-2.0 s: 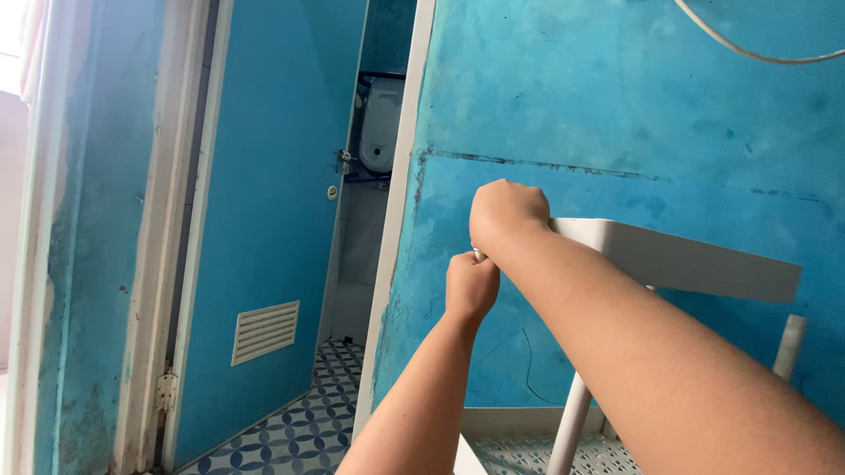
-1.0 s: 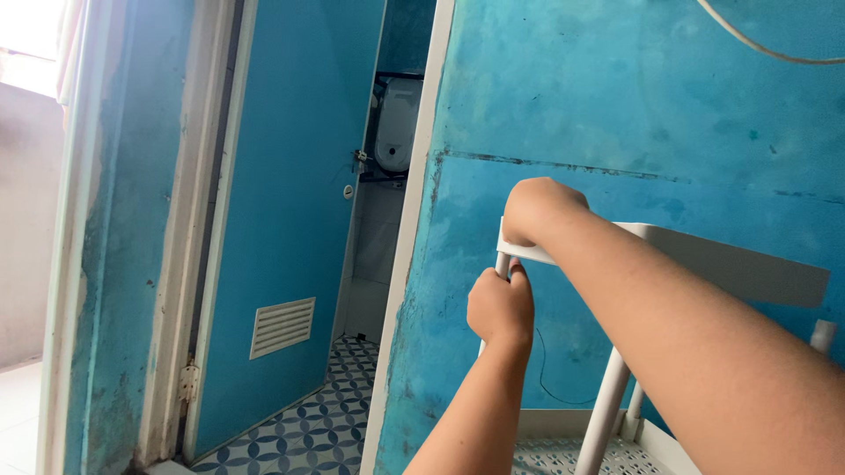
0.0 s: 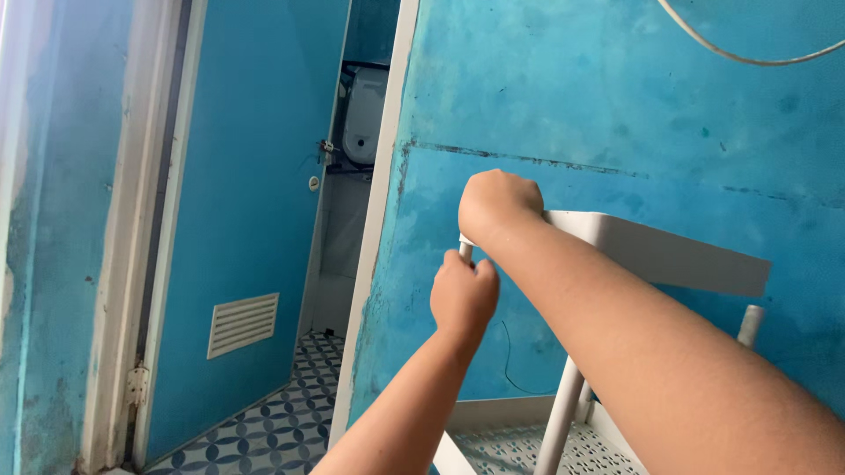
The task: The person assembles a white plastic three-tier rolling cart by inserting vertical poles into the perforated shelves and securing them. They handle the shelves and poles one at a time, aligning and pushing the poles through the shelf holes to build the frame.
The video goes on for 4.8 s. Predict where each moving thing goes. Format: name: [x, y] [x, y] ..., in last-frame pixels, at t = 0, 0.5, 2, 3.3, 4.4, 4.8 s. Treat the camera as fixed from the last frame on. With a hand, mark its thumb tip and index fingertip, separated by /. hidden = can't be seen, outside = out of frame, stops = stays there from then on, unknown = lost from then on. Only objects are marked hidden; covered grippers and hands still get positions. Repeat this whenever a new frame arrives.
white perforated shelf tray: [626, 251] [627, 248] [633, 248] [688, 228] [800, 260] [763, 172]
white plastic pole: [565, 402] [565, 402] [565, 402] [528, 373] [495, 322] [502, 341]
white plastic pole: [465, 251] [470, 254] [461, 334] [534, 323] stops
left hand: [479, 263]/[470, 270] [482, 252]/[484, 276] [488, 251]/[486, 273] [540, 435]/[515, 437] [495, 363]/[475, 366] [462, 294]/[467, 294]
right hand: [486, 231]/[492, 225] [497, 232]/[497, 227] [487, 233]/[488, 227] [513, 190]/[550, 185] [578, 242]/[621, 239] [580, 273]/[627, 270]

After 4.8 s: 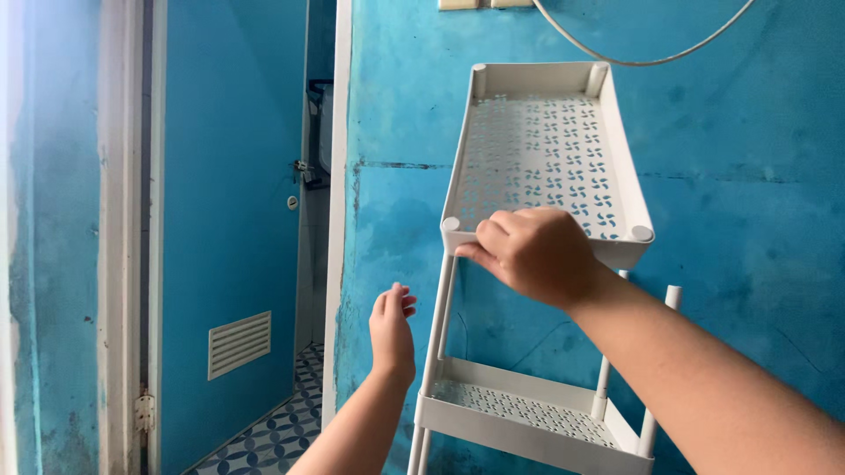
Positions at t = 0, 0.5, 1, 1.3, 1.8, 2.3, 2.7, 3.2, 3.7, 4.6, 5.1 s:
white perforated shelf tray: [544, 161] [357, 214] [207, 337] [171, 412] outside outside outside outside outside stops
white plastic pole: [657, 389] [657, 389] [657, 389] hidden hidden hidden hidden hidden hidden [654, 389] [651, 370]
left hand: [398, 284]/[408, 285] [324, 266]/[333, 256] [217, 383]/[225, 373] [180, 455]/[184, 444] outside outside outside outside outside [609, 425]/[587, 397] [628, 472]/[570, 444]
right hand: [461, 253]/[496, 247] [346, 351]/[370, 339] [281, 397]/[289, 370] [269, 442]/[291, 387] outside outside outside outside outside [618, 386]/[647, 375] [638, 368]/[652, 394]

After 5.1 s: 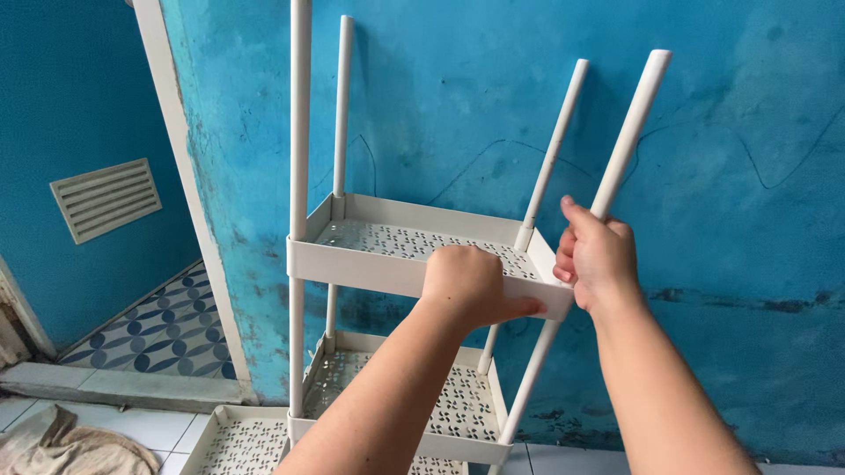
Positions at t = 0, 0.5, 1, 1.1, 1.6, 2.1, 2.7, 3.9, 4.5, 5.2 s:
white plastic pole: [621, 161] [612, 173] [619, 170] [622, 168] [614, 175] [615, 170] [612, 173] [607, 171] [610, 170] [617, 163]
right hand: [570, 201]/[583, 230] [543, 228]/[578, 215] [555, 214]/[576, 241] [569, 209]/[592, 242] [535, 237]/[579, 231] [570, 214]/[592, 245] [548, 219]/[579, 223] [551, 223]/[565, 235] [550, 233]/[565, 235] [591, 208]/[597, 238]

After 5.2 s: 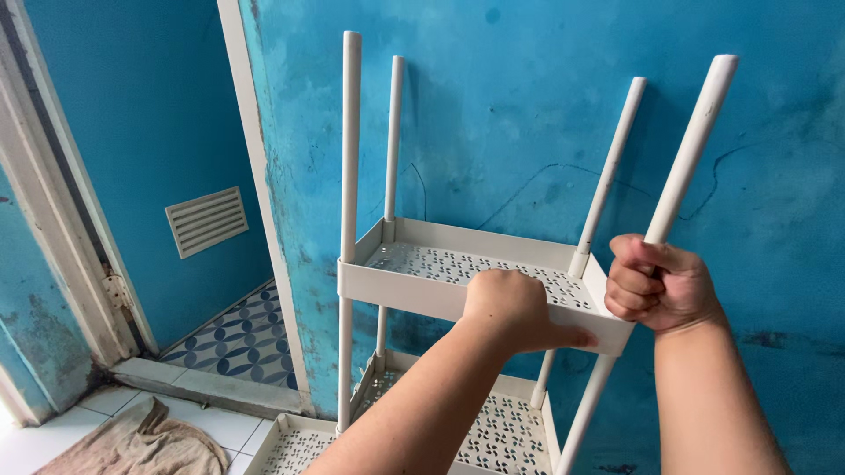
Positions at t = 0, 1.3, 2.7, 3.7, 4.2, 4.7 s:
white plastic pole: [677, 185] [675, 190] [673, 187] [663, 187] [664, 188] [625, 188]
right hand: [649, 232]/[658, 264] [622, 248]/[614, 259] [614, 238]/[638, 270] [608, 237]/[630, 273] [602, 251]/[608, 257] [581, 236]/[593, 260]

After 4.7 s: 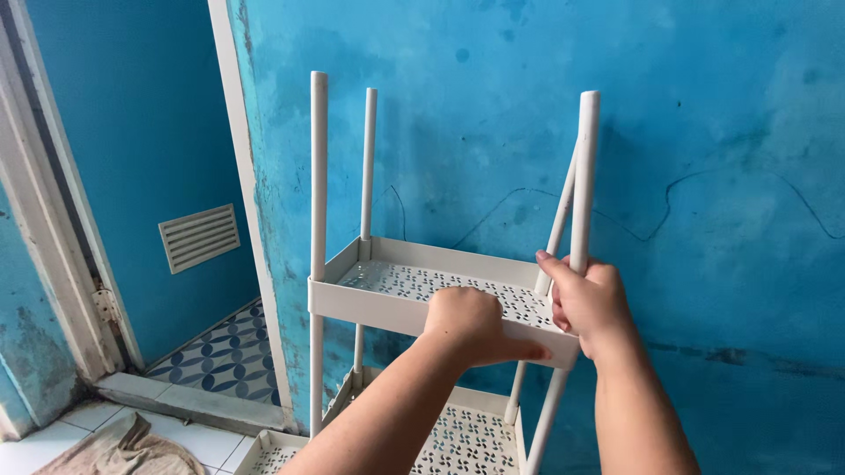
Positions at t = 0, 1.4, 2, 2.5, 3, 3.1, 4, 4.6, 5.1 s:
white plastic pole: [582, 211] [271, 326] [239, 439] outside outside outside outside outside outside
left hand: [546, 369]/[477, 340] [242, 333]/[255, 317] [189, 423]/[197, 405] outside outside outside outside outside/[230, 470] [259, 388]/[264, 376]
right hand: [545, 256]/[555, 279] [290, 397]/[286, 385] [241, 456]/[235, 463] outside outside outside outside outside [300, 331]/[304, 333]

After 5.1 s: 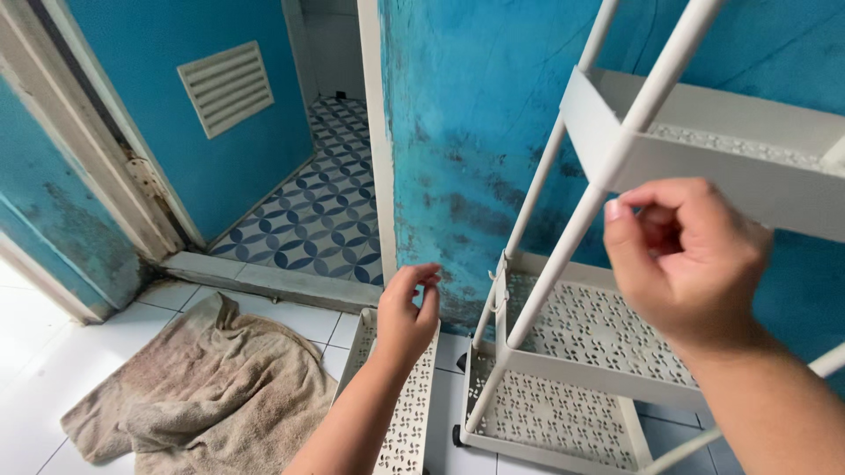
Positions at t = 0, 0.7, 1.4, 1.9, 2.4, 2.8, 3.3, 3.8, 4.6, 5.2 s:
white plastic pole: [680, 46] outside outside outside outside outside outside outside outside outside
left hand: [431, 282]/[436, 267] [659, 109]/[639, 72] [663, 137]/[640, 93] [671, 137]/[634, 97] [690, 152]/[641, 97] [686, 177]/[626, 115] [689, 183]/[624, 106] [700, 182]/[642, 121] [686, 185]/[627, 125] [695, 182]/[625, 103]
right hand: [618, 199]/[636, 203] [655, 15]/[643, 32] outside outside/[707, 7] [652, 14]/outside outside/[666, 27] [643, 11]/[656, 43] outside/[685, 40] outside/[662, 34] [622, 32]/[656, 53]

